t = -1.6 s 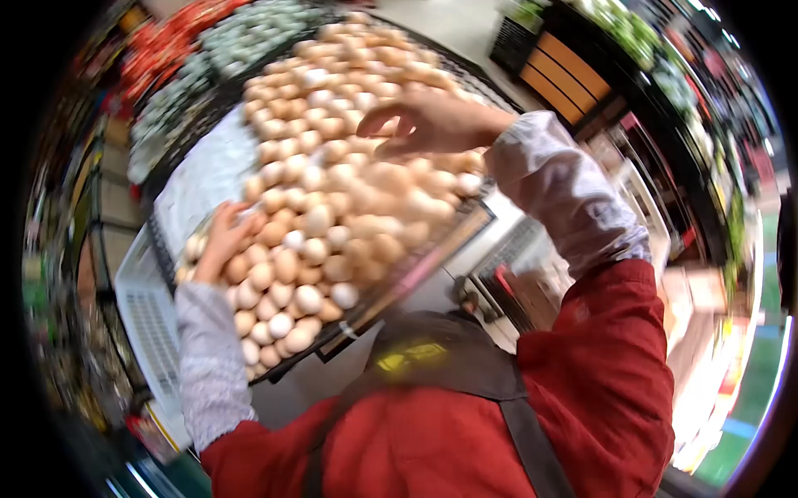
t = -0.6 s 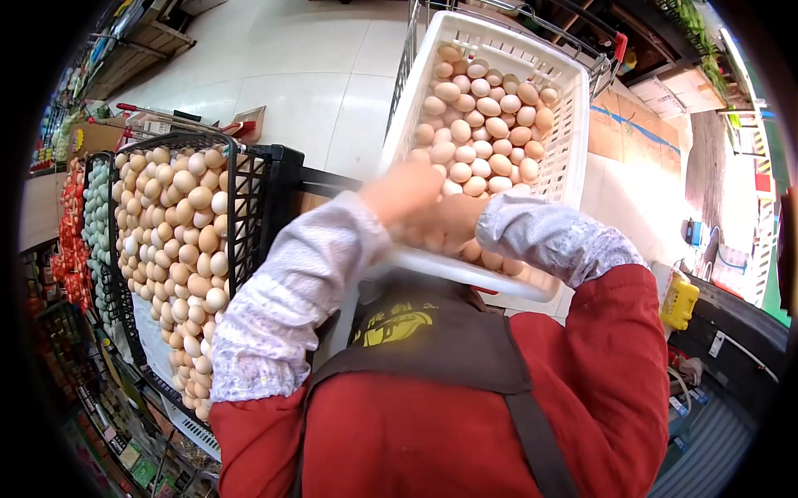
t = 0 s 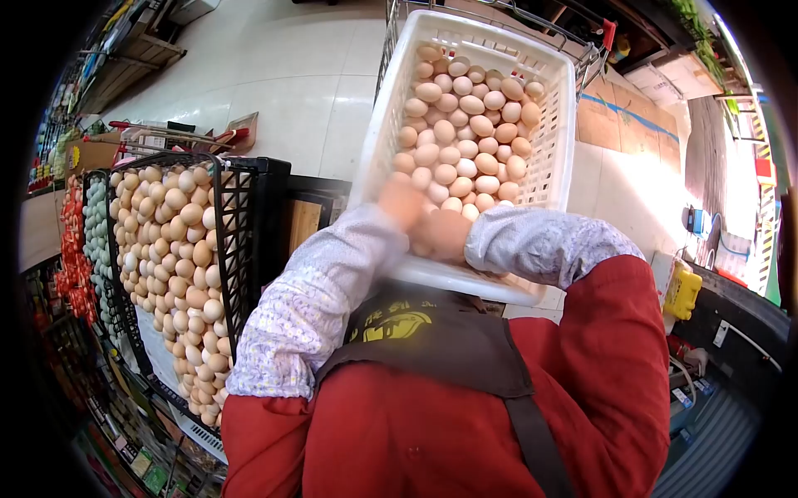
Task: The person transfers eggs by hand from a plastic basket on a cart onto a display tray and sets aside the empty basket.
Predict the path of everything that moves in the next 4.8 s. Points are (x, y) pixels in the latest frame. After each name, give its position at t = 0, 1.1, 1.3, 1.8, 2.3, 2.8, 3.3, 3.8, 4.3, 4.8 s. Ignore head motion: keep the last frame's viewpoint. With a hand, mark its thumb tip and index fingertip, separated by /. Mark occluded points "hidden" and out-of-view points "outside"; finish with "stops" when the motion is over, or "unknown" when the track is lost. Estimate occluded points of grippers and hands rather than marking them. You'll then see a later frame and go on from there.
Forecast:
handful of brown and cream eggs: (430, 242) (510, 160) (508, 163) (496, 162) (209, 192) (149, 345) (161, 342) (152, 379) hidden hidden
handful of brown eggs: hidden (413, 164) (413, 162) (429, 165) (166, 332) (167, 375) (173, 369) (176, 360) hidden hidden
left hand: (409, 214)/(410, 207) (428, 173)/(417, 167) (424, 167)/(426, 169) (436, 181)/(433, 165) (163, 337)/(179, 331) (166, 367)/(173, 376) (173, 364)/(175, 365) (170, 357)/(167, 355) (134, 295)/(133, 279) (456, 227)/(460, 214)
right hand: (432, 250)/(416, 240) (523, 148)/(497, 145) (519, 149)/(492, 148) (507, 138)/(478, 143) (189, 185)/(197, 181) (152, 354)/(147, 342) (168, 349)/(162, 342) (168, 385)/(156, 377) (464, 236)/(471, 216) (487, 273)/(480, 248)

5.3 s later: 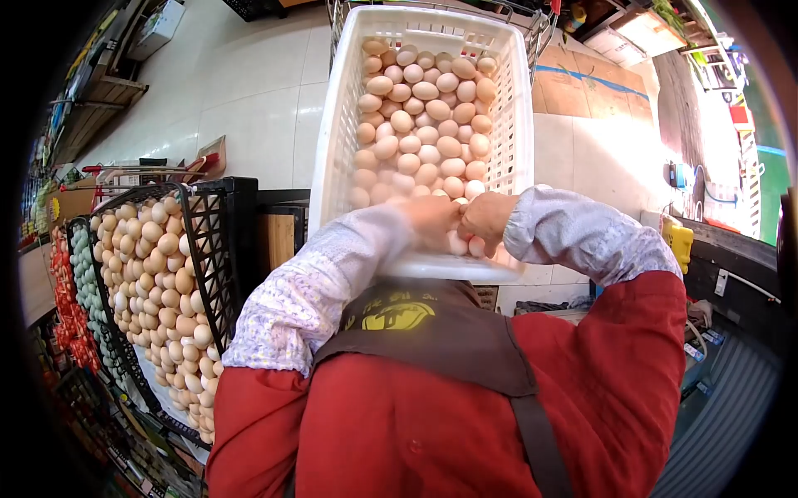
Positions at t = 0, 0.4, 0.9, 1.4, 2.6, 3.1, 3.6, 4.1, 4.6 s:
handful of pale eggs: (449, 229) (447, 224) (449, 230) (425, 180) (170, 404) (170, 391) (172, 395) (175, 393) (173, 420)
handful of brown eggs: hidden hidden hidden hidden (458, 215) (473, 200) (458, 199) (148, 296) (157, 361)
left hand: (449, 240)/(460, 223) (448, 240)/(458, 220) (440, 237)/(453, 223) (429, 143)/(446, 154) (156, 394)/(163, 389) (172, 384)/(162, 383) (180, 392)/(175, 391) (175, 387)/(180, 393) (176, 419)/(175, 415)
right hand: (473, 254)/(466, 240) (488, 254)/(478, 238) (469, 230)/(465, 211) (434, 196)/(432, 168) (457, 230)/(440, 228) (471, 224)/(461, 219) (463, 221)/(446, 205) (160, 334)/(133, 256) (164, 365)/(158, 363)

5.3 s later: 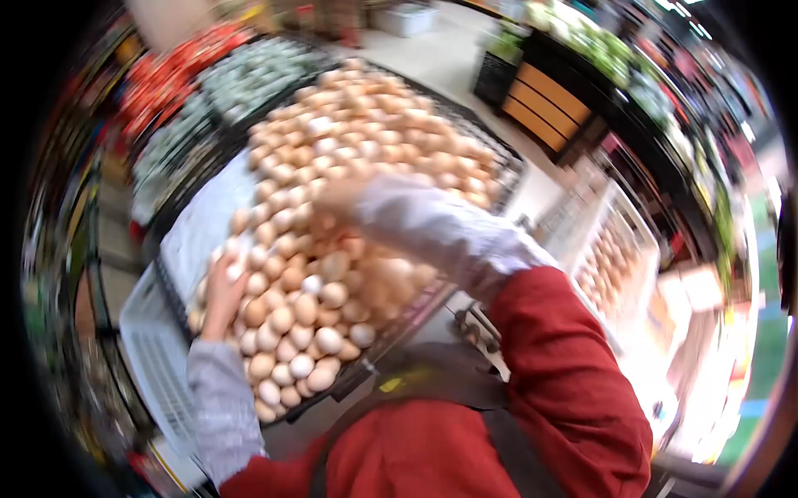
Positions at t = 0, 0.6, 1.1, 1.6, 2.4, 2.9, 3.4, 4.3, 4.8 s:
handful of cream eggs: hidden hidden hidden (603, 261) (601, 262) (654, 285) (646, 284) (630, 290) (638, 285)
handful of brown eggs: hidden hidden hidden hidden hidden hidden (601, 231) (599, 247) (580, 271)
left hand: (245, 275)/(233, 258) (288, 209)/(274, 184) (623, 234)/(625, 227) (623, 254)/(621, 250) (617, 260)/(616, 257) (608, 249)/(611, 236) (605, 237)/(604, 233) (605, 253)/(602, 250) (585, 273)/(581, 266)
right hand: (332, 224)/(327, 204) (493, 221)/(489, 196) (593, 268)/(601, 255) (592, 262)/(600, 255) (593, 258)/(599, 250) (667, 279)/(653, 275) (657, 277)/(641, 274) (640, 285)/(629, 281) (639, 281)/(636, 276)

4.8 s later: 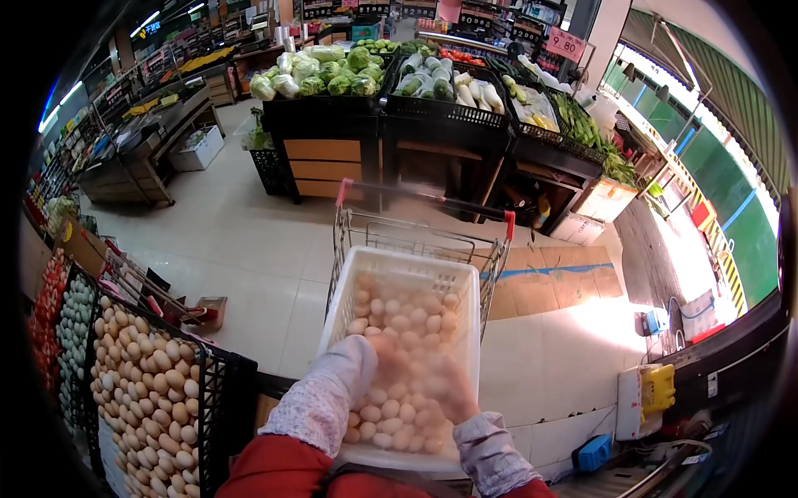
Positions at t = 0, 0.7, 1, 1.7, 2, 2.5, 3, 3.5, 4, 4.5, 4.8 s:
handful of cream eggs: (434, 375) (327, 357) (136, 454) (111, 468) (121, 477) hidden hidden hidden hidden hidden hidden
handful of brown eggs: (390, 362) (179, 444) hidden hidden hidden hidden hidden hidden hidden hidden hidden
left hand: (396, 363)/(390, 355) (181, 450)/(191, 440) unknown
right hand: (431, 370)/(426, 362) (325, 331)/(318, 326) (123, 446)/(129, 439) (120, 485)/(114, 475) (127, 489)/(126, 484) unknown

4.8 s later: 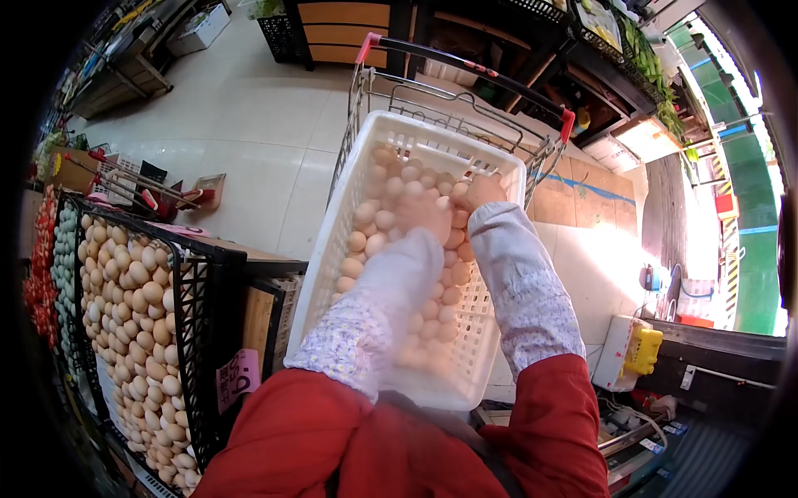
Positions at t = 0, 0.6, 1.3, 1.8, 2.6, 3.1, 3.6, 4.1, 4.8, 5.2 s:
handful of brown eggs: (474, 189) (470, 191) (470, 198) (463, 209) (469, 201) (87, 353) (102, 399) (102, 418) hidden hidden
handful of pale eggs: (428, 205) (427, 204) (424, 213) (387, 214) (112, 440) (118, 427) (122, 435) (119, 436) hidden hidden
left hand: (447, 200)/(429, 200) (450, 201)/(437, 200) (436, 211)/(432, 207) (371, 204)/(393, 211) (103, 436)/(111, 434) (116, 422)/(116, 425) (119, 430)/(125, 432) (116, 432)/(112, 428) (91, 379)/(88, 361) (342, 286)/(347, 267)
right hand: (454, 196)/(475, 185) (449, 200)/(469, 184) (444, 210)/(462, 188) (436, 199)/(459, 178) (446, 183)/(465, 171) (84, 354)/(77, 337) (115, 415)/(107, 406) (109, 425)/(103, 416) (369, 214)/(391, 194) (431, 213)/(441, 197)

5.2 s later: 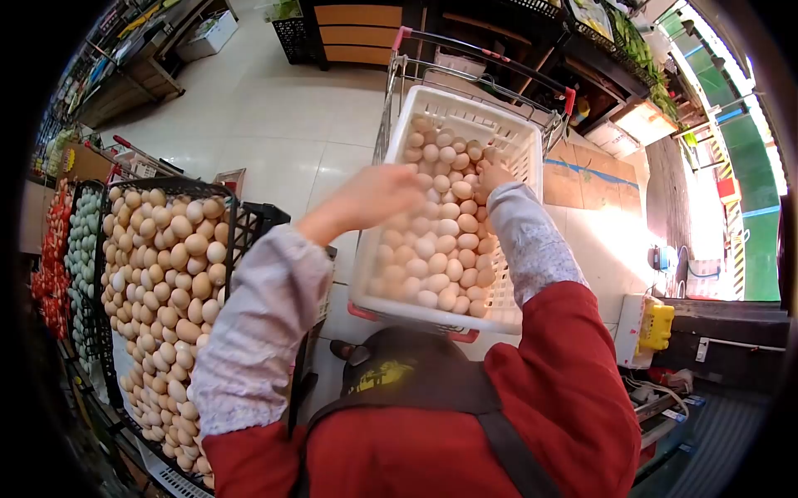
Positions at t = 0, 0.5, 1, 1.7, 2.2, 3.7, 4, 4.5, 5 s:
handful of brown eggs: (487, 174) (492, 170) (492, 173) (469, 197) (194, 263) (116, 360) hidden hidden hidden
handful of brown eggs: hidden (450, 184) (456, 188) (296, 161) (135, 405) (133, 396) (128, 391) hidden hidden
left hand: (417, 196)/(417, 186) (470, 189)/(458, 177) (474, 191)/(459, 179) (272, 150)/(309, 146) (135, 395)/(136, 398) (140, 398)/(132, 386) (137, 394)/(128, 383) (149, 276)/(142, 257) (447, 223)/(449, 212)
right hand: (468, 165)/(473, 156) (486, 189)/(485, 175) (480, 189)/(481, 184) (451, 179)/(441, 190) (178, 256)/(187, 254) (125, 368)/(119, 367) (122, 333)/(116, 321) (459, 205)/(459, 195) (471, 221)/(465, 205)

